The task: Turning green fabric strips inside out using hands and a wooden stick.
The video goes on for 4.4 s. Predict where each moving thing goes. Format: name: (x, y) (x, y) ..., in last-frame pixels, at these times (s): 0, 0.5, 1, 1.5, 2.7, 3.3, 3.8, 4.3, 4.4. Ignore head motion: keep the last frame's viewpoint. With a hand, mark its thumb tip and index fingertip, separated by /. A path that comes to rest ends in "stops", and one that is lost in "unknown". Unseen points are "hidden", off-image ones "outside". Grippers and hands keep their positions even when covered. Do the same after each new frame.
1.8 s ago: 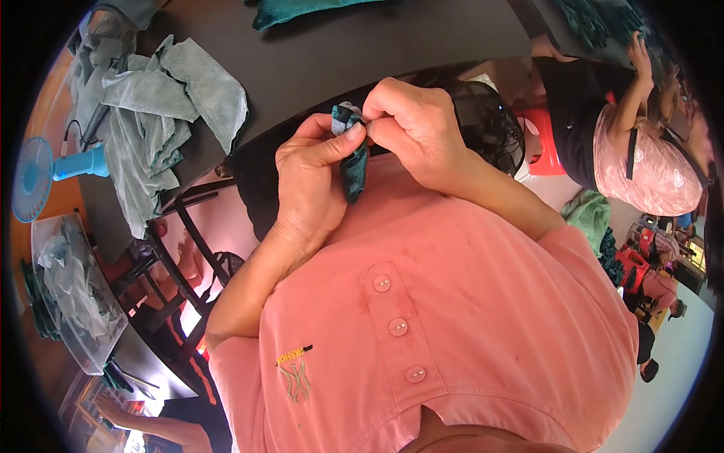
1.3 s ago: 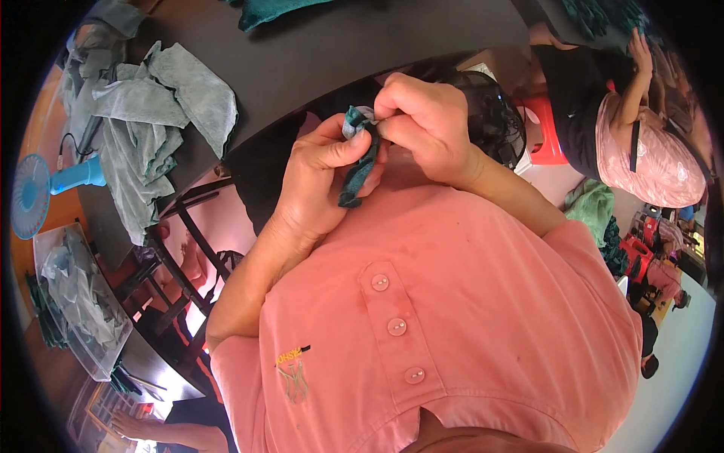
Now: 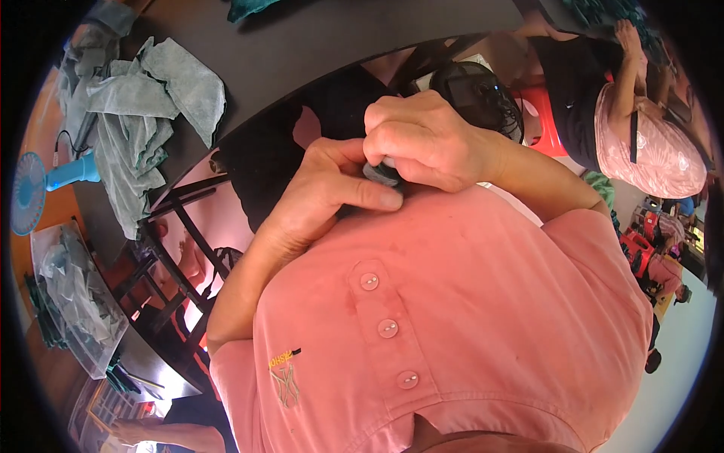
green velvet fabric strip: (382, 174) (335, 111) (339, 159) (357, 181) (335, 137) (328, 122) (325, 140) (322, 146) (335, 146)
left hand: (391, 187)/(402, 165) (340, 117)/(352, 103) (322, 178)/(342, 176) (341, 175)/(361, 185) (318, 129)/(348, 139) (311, 129)/(353, 141) (285, 157)/(315, 173) (306, 156)/(326, 154) (323, 166)/(343, 161)
right hand: (393, 149)/(380, 154) (345, 158)/(330, 123) (371, 133)/(347, 128) (396, 182)/(369, 161) (365, 136)/(352, 124) (352, 114)/(337, 104) (319, 164)/(315, 146) (360, 148)/(337, 141) (371, 122)/(355, 123)

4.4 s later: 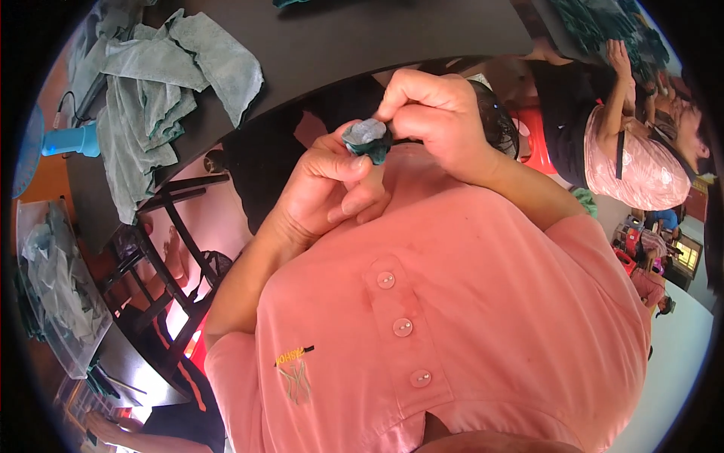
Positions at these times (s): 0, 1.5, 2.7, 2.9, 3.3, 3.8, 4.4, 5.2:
green velvet fabric strip: (368, 139) (307, 100) (357, 144) (366, 151) (363, 137) (408, 161) (381, 169) (364, 158)
left hand: (363, 155)/(376, 154) (264, 121)/(318, 166) (342, 146)/(368, 172) (359, 169)/(367, 186) (350, 144)/(365, 174) (365, 186)/(384, 113) (296, 185)/(314, 180) (301, 188)/(314, 175)
right hand: (400, 122)/(386, 121) (542, 280)/(523, 274) (384, 144)/(394, 131) (399, 152)/(407, 137) (385, 144)/(392, 129) (433, 152)/(442, 140) (464, 152)/(465, 139) (433, 122)/(431, 111)

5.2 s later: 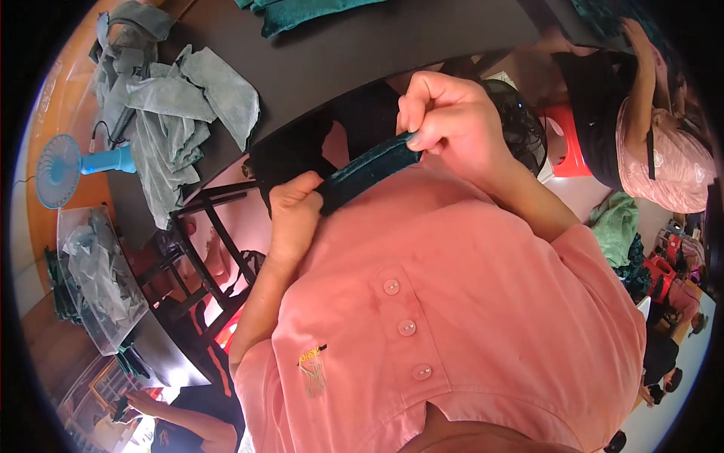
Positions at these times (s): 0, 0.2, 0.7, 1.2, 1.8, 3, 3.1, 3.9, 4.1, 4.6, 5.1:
green velvet fabric strip: (364, 172) (373, 152) (364, 125) (382, 126) (327, 124) (247, 24) (247, 22) outside outside (353, 14) (360, 21)
wooden stick: hidden hidden hidden hidden hidden outside outside (412, 36) (412, 46) outside hidden
left hand: (315, 199)/(327, 187) (351, 183)/(358, 143) (365, 125)/(355, 101) (379, 119)/(377, 109) (305, 136)/(325, 137) (242, 55)/(251, 40) (238, 54)/(247, 35) (292, 13)/outside outside (336, 19)/(347, 1) (347, 32)/(342, 20)
right hand: (420, 135)/(416, 124) (396, 155)/(382, 135) (375, 146)/(385, 122) (375, 106)/(383, 87) outside outside outside (439, 59)/(427, 31) (423, 79)/(430, 46) outside unknown

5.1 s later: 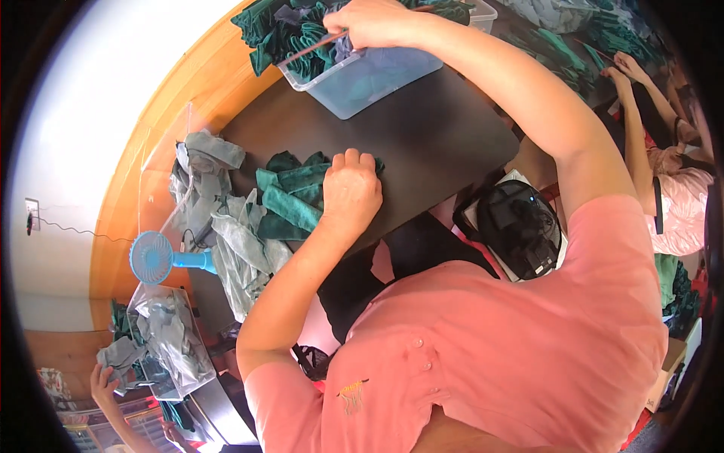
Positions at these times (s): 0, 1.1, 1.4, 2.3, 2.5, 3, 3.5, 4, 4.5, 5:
green velvet fabric strip: (378, 168) (296, 230) (282, 219) (330, 232) (323, 247) (313, 266) (321, 269) (333, 202) stops
wooden stick: (334, 39) (306, 200) (307, 181) (376, 270) (378, 277) (399, 259) (384, 264) (402, 237) (387, 247) (384, 246)
left hand: (370, 178)/(365, 170) (253, 247)/(269, 220) (217, 239)/(227, 215) (319, 236)/(339, 231) (326, 243)/(335, 230) (285, 270)/(291, 230) (292, 261)/(304, 229) (293, 201)/(286, 185) (323, 224)/(321, 219) (314, 222)/(314, 220)
right hand: (345, 48)/(344, 33) (339, 226)/(322, 218) (352, 203)/(344, 194) (381, 258)/(376, 253) (386, 287)/(383, 278) (409, 274)/(426, 273) (394, 284)/(409, 278) (403, 248)/(412, 263) (397, 261)/(405, 272) (387, 260)/(397, 270)

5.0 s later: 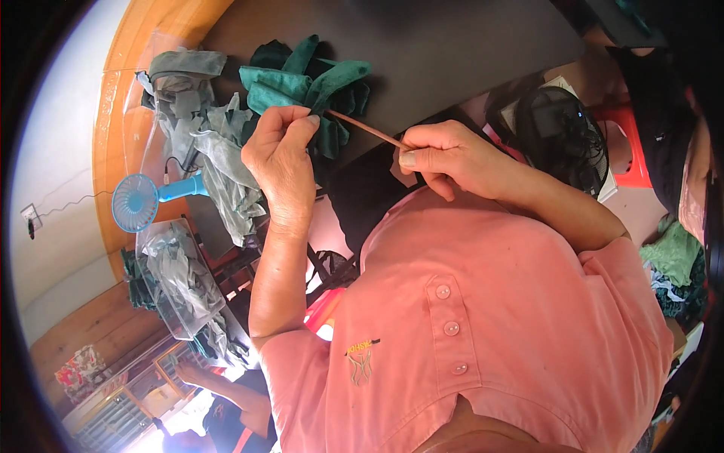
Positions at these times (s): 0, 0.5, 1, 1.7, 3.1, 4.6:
green velvet fabric strip: (334, 84) (334, 84) (334, 84) (334, 84) (398, 137) (403, 149)
wooden stick: (403, 145) (405, 150) (411, 135) (408, 155) (453, 139) (456, 150)
left hand: (309, 117)/(310, 115) (319, 119)/(318, 115) (316, 118)/(319, 113) (316, 121)/(322, 116) (373, 155)/(353, 117) (356, 147)/(365, 127)
right hand: (407, 164)/(420, 177) (408, 168)/(423, 182) (415, 152)/(426, 172) (415, 173)/(430, 187) (459, 147)/(450, 154) (456, 159)/(467, 172)

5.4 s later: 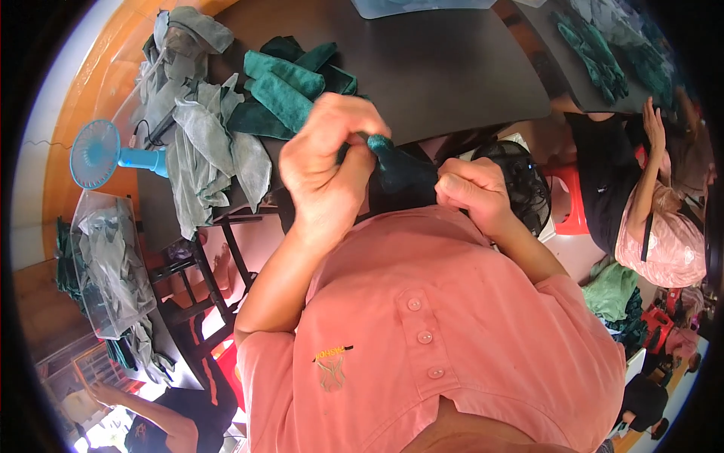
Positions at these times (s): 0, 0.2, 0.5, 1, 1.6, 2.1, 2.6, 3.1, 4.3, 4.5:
green velvet fabric strip: (398, 168) (405, 165) (437, 165) (418, 148) (432, 114) (429, 126) (402, 122) (416, 126) (411, 141) (411, 143)
wooden stick: (437, 179) (435, 173) (466, 175) (445, 157) (453, 153) (445, 157) (435, 153) (447, 154) (432, 171) (437, 173)
left hand: (352, 148)/(378, 128) (357, 156)/(391, 128) (388, 146)/(409, 135) (395, 156)/(401, 156) (457, 208)/(469, 220) (454, 128)/(442, 117) (399, 115)/(396, 106) (385, 131)/(373, 82) (383, 122)/(403, 111) (380, 125)/(399, 120)
right hand: (442, 178)/(453, 202) (438, 175)/(450, 197) (477, 181)/(480, 198) (459, 168)/(470, 183) (456, 142)/(453, 167) (453, 157)/(447, 178) (444, 164)/(446, 186) (453, 160)/(452, 179) (437, 173)/(441, 199) (441, 177)/(446, 203)

